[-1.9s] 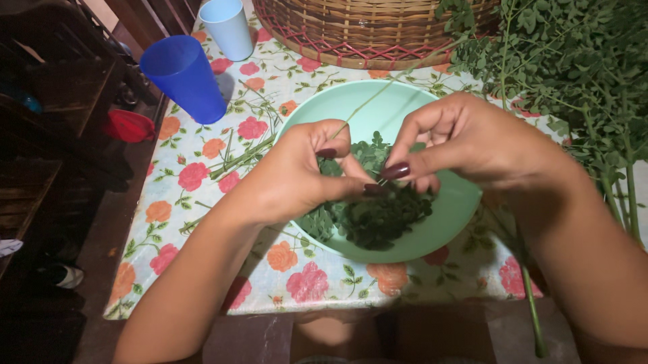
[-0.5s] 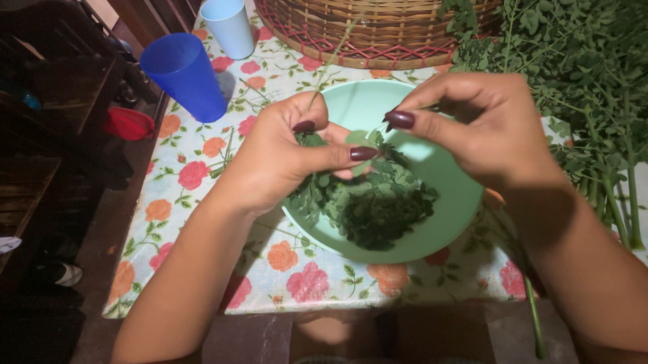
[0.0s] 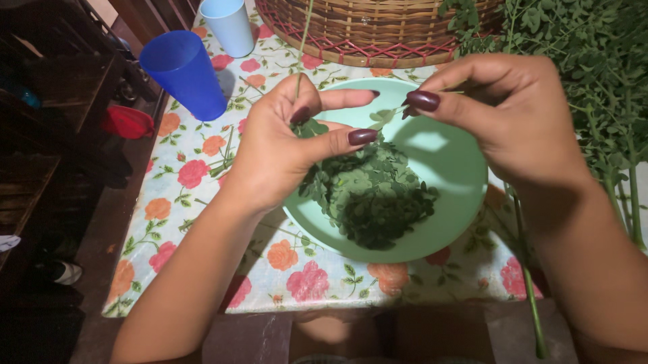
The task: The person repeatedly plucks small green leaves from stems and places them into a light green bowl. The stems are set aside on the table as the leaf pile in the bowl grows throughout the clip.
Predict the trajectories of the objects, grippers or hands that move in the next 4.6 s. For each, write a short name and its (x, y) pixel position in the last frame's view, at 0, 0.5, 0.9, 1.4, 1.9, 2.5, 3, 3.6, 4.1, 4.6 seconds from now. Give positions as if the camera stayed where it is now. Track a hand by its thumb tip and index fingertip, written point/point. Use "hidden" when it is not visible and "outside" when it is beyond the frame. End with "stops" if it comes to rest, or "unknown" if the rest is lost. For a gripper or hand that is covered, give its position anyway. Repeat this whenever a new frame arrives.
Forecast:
thin leafy sprig: (301, 109) (314, 112) (319, 116) (314, 117) (297, 112) (303, 109) (314, 152) (371, 126) (376, 112) (384, 134)
left hand: (355, 133)/(305, 118) (357, 136)/(312, 124) (366, 139)/(320, 127) (364, 133)/(313, 130) (352, 124)/(308, 125) (356, 132)/(307, 127) (358, 149)/(312, 144) (345, 110)/(363, 146) (347, 133)/(351, 124) (359, 134)/(357, 125)
right hand: (431, 101)/(424, 94) (433, 108)/(423, 104) (438, 94)/(425, 94) (401, 146)/(393, 123) (434, 94)/(425, 90) (394, 129)/(394, 136) (482, 95)/(482, 67) (400, 126)/(396, 113) (423, 100)/(414, 90) (404, 139)/(405, 127)

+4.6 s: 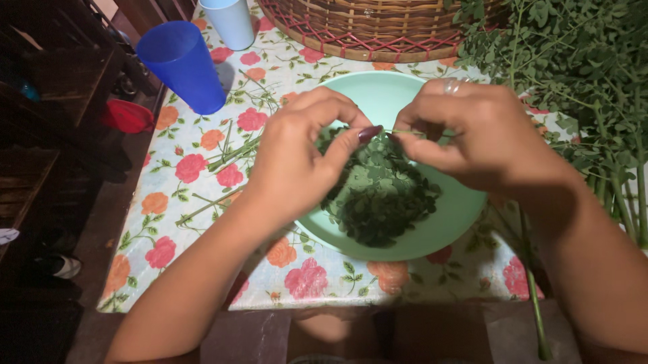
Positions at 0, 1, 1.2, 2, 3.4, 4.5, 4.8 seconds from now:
thin leafy sprig: (385, 132) (322, 102) (326, 106) (345, 125) (345, 121) (344, 115) (347, 113)
left hand: (359, 132)/(357, 123) (370, 156)/(359, 103) (365, 149)/(367, 128) (359, 172)/(361, 172) (354, 168)/(359, 165) (358, 161)/(359, 158) (359, 160)/(358, 160)
right hand: (405, 137)/(406, 126) (428, 89)/(420, 83) (427, 91)/(420, 86) (391, 164)/(382, 151) (418, 138)/(405, 132) (392, 137)/(392, 133) (395, 136)/(396, 131)

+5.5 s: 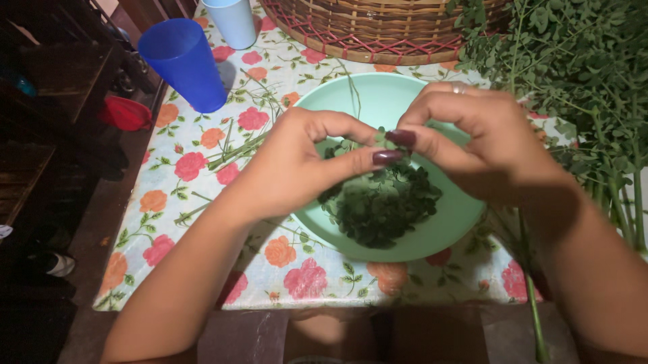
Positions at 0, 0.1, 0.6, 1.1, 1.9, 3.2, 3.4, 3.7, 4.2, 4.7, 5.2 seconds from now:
thin leafy sprig: (358, 111) (358, 114) (355, 107) (389, 119) (384, 133) (396, 125) (398, 96) (411, 103) (421, 89) (411, 108) (413, 107)
left hand: (378, 162)/(383, 149) (374, 161)/(377, 155) (363, 134)/(376, 141) (351, 127)/(382, 114) (366, 133)/(365, 124) (352, 111)/(349, 109) (273, 56)/(262, 25) (288, 76)/(303, 50) (374, 142)/(367, 118) (369, 157)/(361, 146) (366, 158)/(360, 152)
right hand: (405, 137)/(408, 137) (403, 139)/(408, 137) (492, 90)/(497, 45) (424, 124)/(406, 110) (402, 139)/(399, 124) (404, 139)/(406, 125) (419, 120)/(419, 112) (435, 97)/(432, 92) (434, 97)/(424, 95) (393, 151)/(385, 126) (410, 142)/(409, 129)

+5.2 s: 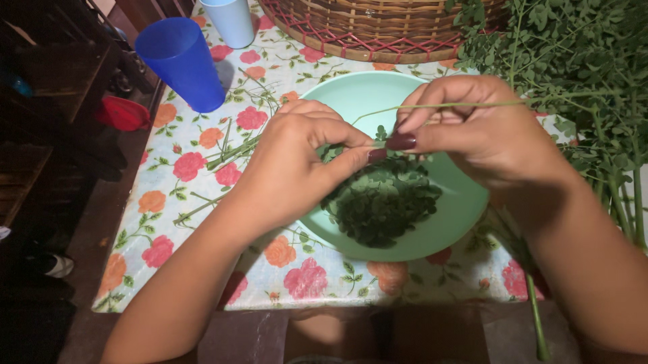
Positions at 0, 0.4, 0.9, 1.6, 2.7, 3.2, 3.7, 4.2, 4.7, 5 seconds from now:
thin leafy sprig: (415, 106) (403, 92) (417, 114) (422, 115) hidden hidden hidden hidden hidden hidden
left hand: (368, 157)/(362, 152) (354, 143)/(351, 136) (365, 153)/(360, 147) (364, 149)/(358, 143) (379, 153)/(394, 132) (362, 131)/(376, 107) (361, 123)/(357, 101) (304, 80)/(279, 69) (351, 127)/(355, 133) (281, 57)/(288, 67)
right hand: (411, 141)/(411, 128) (444, 109)/(448, 96) (396, 154)/(379, 132) (412, 150)/(391, 121) (436, 122)/(423, 115) (421, 122)/(397, 87) (393, 135)/(382, 113) (418, 121)/(416, 112) (404, 142)/(400, 132) (423, 112)/(418, 104)

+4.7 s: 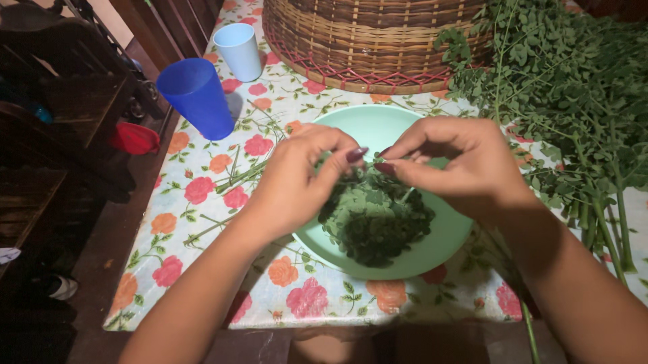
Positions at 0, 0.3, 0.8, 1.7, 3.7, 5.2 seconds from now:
long thick leafy branch: (510, 238) (510, 238) (510, 238) (510, 238) (539, 164) (452, 261)
left hand: (348, 154)/(351, 159) (286, 94)/(292, 102) (358, 155)/(360, 145) (290, 92)/(289, 91) unknown
right hand: (396, 167)/(392, 158) (412, 140)/(408, 132) (401, 164)/(394, 154) (420, 139)/(406, 128) (591, 24)/(539, 58) (454, 112)/(447, 100)

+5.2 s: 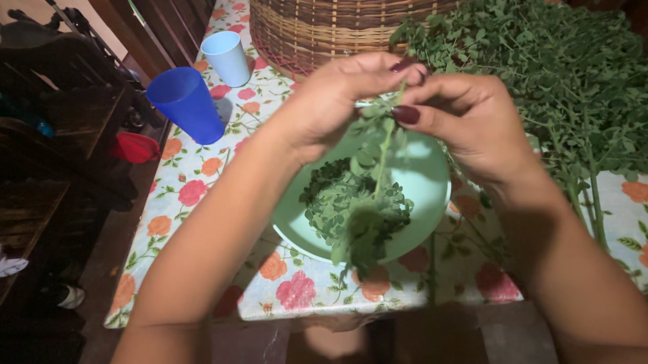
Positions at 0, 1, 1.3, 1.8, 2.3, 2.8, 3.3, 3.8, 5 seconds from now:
full leafy sprig: (381, 167) (372, 125) (371, 125) (298, 159) (287, 152) (287, 154) (287, 156) (285, 156) (270, 154)
left hand: (397, 70)/(414, 68) (352, 132)/(351, 124) (344, 123)/(342, 117) (303, 119)/(291, 131) (334, 154)/(295, 145) (325, 149)/(298, 147) (332, 154)/(294, 148) (327, 153)/(293, 146) (316, 155)/(273, 145)
right hand: (412, 112)/(406, 101) (391, 132)/(395, 105) (394, 129)/(398, 121) (399, 108)/(396, 101) (374, 124)/(372, 120) (368, 151)/(365, 142) (367, 151)/(361, 138) (379, 143)/(375, 133) (385, 150)/(373, 134)

